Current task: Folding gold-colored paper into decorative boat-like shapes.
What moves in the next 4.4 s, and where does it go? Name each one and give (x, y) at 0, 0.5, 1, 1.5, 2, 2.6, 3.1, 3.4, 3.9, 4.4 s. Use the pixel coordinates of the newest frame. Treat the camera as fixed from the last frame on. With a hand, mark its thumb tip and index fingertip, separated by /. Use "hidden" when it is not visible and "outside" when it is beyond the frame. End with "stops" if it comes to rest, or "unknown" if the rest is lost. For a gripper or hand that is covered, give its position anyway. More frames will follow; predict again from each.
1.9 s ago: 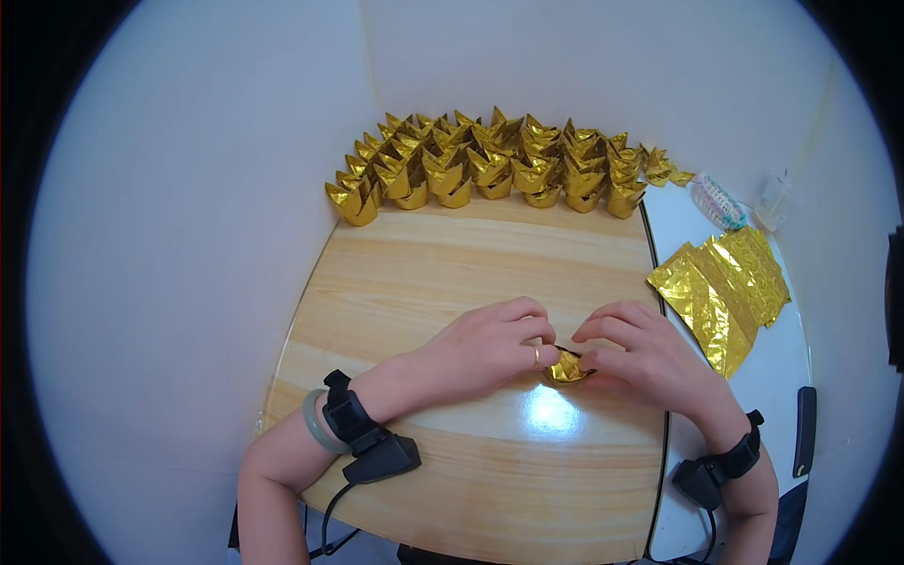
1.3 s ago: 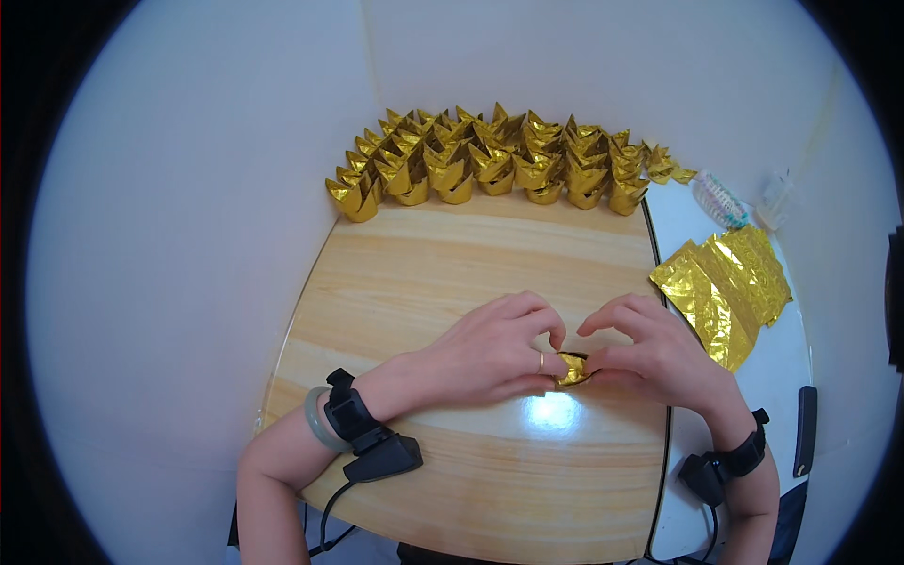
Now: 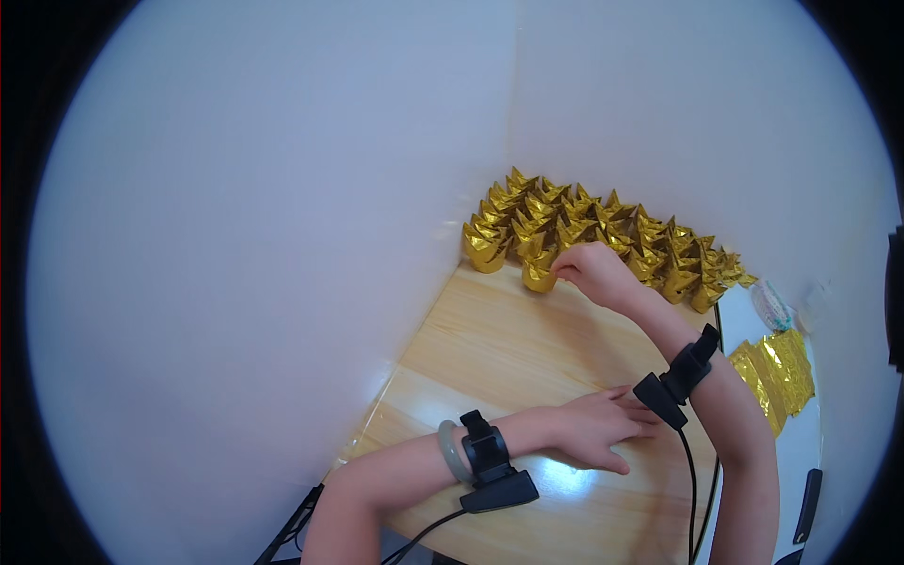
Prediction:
gold foil paper sheet: (760, 384) (760, 384) (760, 384) (752, 392) (743, 419) (699, 460) (655, 454) (650, 450) (651, 437) (657, 433)
left hand: (616, 471)/(658, 427) (617, 473)/(654, 432) (616, 472)/(653, 432) (606, 472)/(645, 430) (603, 466)/(640, 424) (609, 360)/(616, 317) (605, 462)/(634, 440) (603, 463)/(631, 437) (618, 466)/(644, 414) (601, 458)/(615, 440)
right hand: (560, 276)/(556, 273) (551, 272)/(546, 267) (552, 270)/(555, 263) (754, 411)/(766, 381) (744, 445)/(738, 428) (718, 397)/(704, 393) (697, 417)/(692, 401) (686, 441)/(689, 402) (664, 462)/(663, 416) (659, 482)/(665, 416)

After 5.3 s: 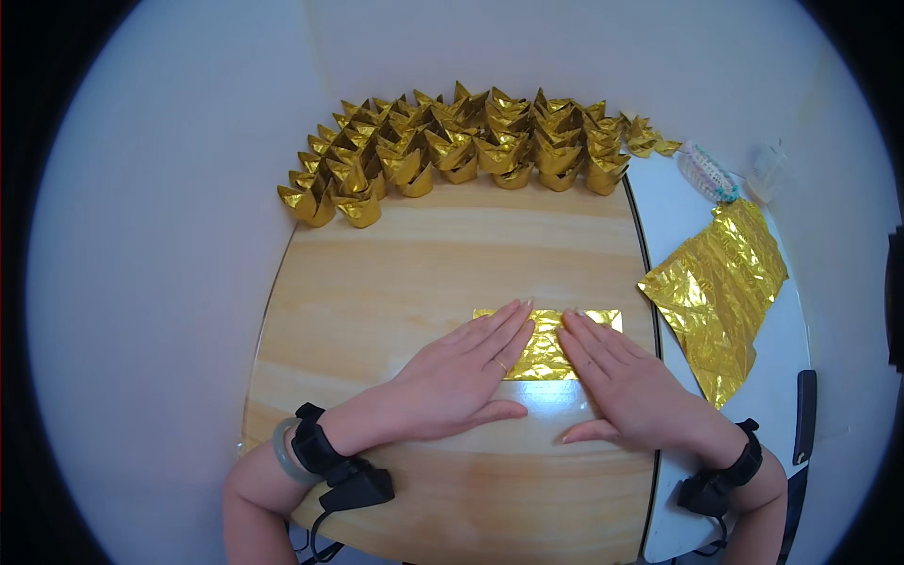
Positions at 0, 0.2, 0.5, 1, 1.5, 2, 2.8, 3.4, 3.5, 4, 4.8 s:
gold foil paper sheet: (548, 345) (551, 344) (549, 342) (544, 343) (528, 364) (521, 361) (524, 352) (544, 404) (546, 402) (554, 386) (560, 386)
left hand: (521, 407)/(529, 321) (529, 410)/(532, 323) (524, 414)/(558, 363) (499, 380)/(520, 379) (529, 422)/(517, 407) (535, 418)/(520, 398) (517, 401)/(516, 392) (517, 387)/(506, 371) (517, 391)/(508, 372) (509, 395)/(529, 373) (505, 413)/(562, 419)
right hand: (560, 445)/(567, 336) (579, 431)/(601, 322) (572, 425)/(579, 329) (593, 390)/(576, 372) (572, 415)/(562, 378) (553, 499)/(545, 385) (578, 499)/(555, 390) (551, 561)/(506, 486) (547, 554)/(503, 478) (618, 411)/(582, 372) (587, 371)/(597, 323)

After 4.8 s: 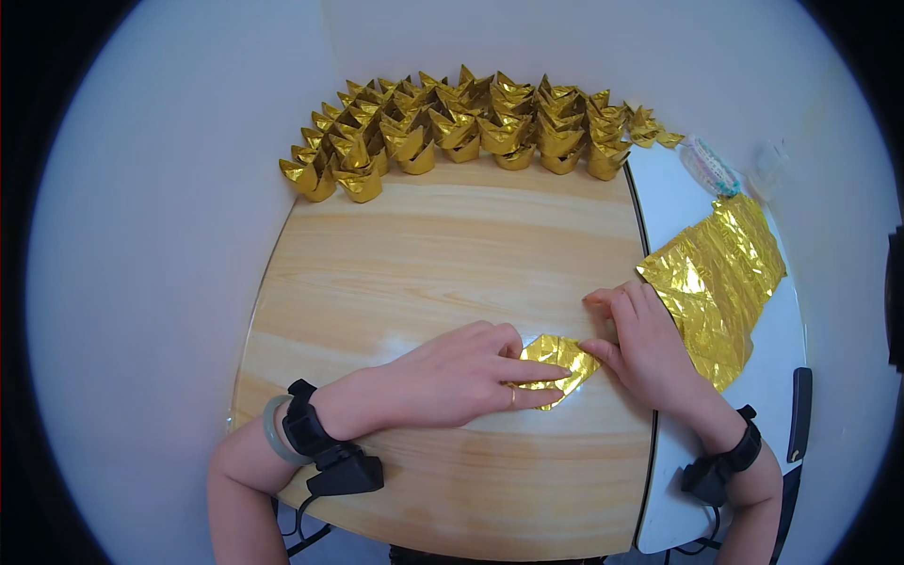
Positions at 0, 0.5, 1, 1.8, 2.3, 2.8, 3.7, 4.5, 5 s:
gold foil paper sheet: (557, 367) (564, 364) (560, 346) (542, 356) (552, 358) (545, 361) (546, 372) (537, 371) (548, 370)
left hand: (500, 392)/(558, 400) (500, 388)/(558, 400) (505, 363)/(513, 334) (507, 386)/(538, 318) (508, 394)/(549, 341) (512, 406)/(529, 347) (522, 397)/(515, 382) (522, 386)/(518, 373) (533, 387)/(514, 371)
right hand: (583, 353)/(595, 305) (598, 367)/(608, 331) (612, 344)/(614, 331) (577, 459)/(576, 337) (567, 457)/(559, 343) (560, 411)/(579, 311) (571, 387)/(569, 365) (542, 457)/(546, 351) (579, 468)/(580, 346)

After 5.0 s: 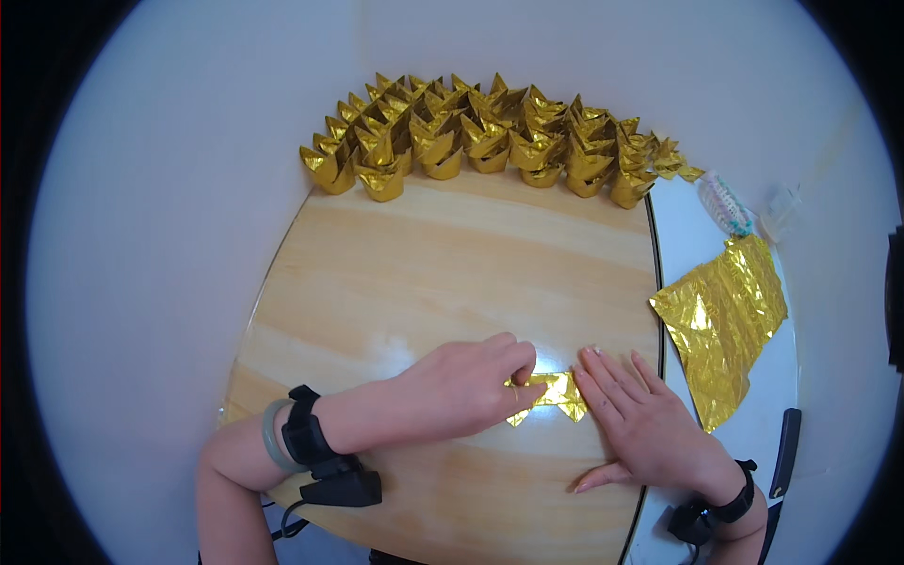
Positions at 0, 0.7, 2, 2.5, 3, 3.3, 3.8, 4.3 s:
gold foil paper sheet: (552, 391) (548, 389) (543, 386) (542, 384) (541, 380) (541, 379) (536, 373) (538, 381)
left hand: (536, 407)/(519, 389) (532, 397)/(531, 381) (523, 412)/(536, 369) (533, 397)/(536, 366) (521, 414)/(537, 369) (522, 400)/(538, 366) (521, 381)/(525, 359) (525, 395)/(531, 357)
right hand: (572, 489)/(586, 370) (552, 496)/(570, 378) (591, 446)/(557, 420) (580, 425)/(557, 406) (560, 404)/(567, 389) (558, 393)/(573, 366) (557, 394)/(569, 376) (564, 409)/(549, 368)

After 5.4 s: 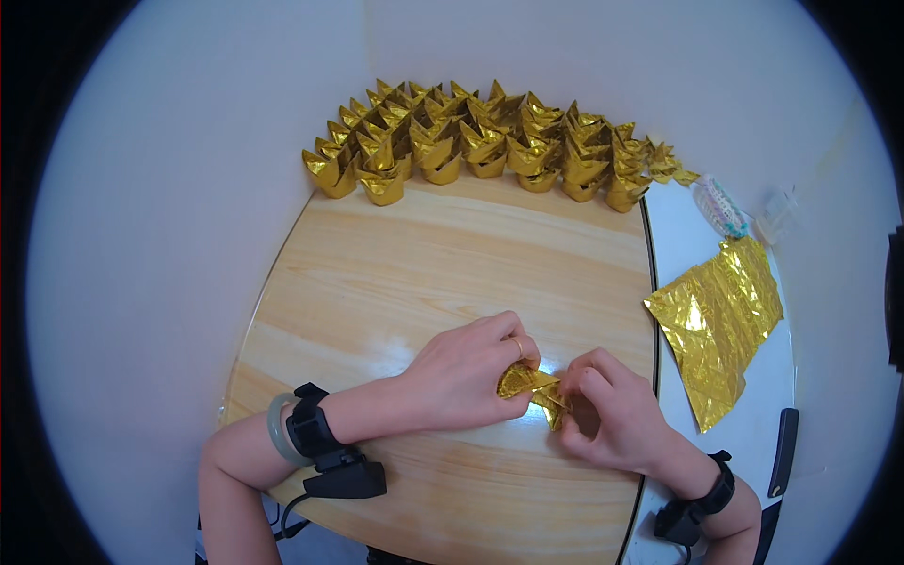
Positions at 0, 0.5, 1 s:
right hand: (565, 418)/(564, 391) (547, 414)/(560, 378) (540, 403)/(557, 374)

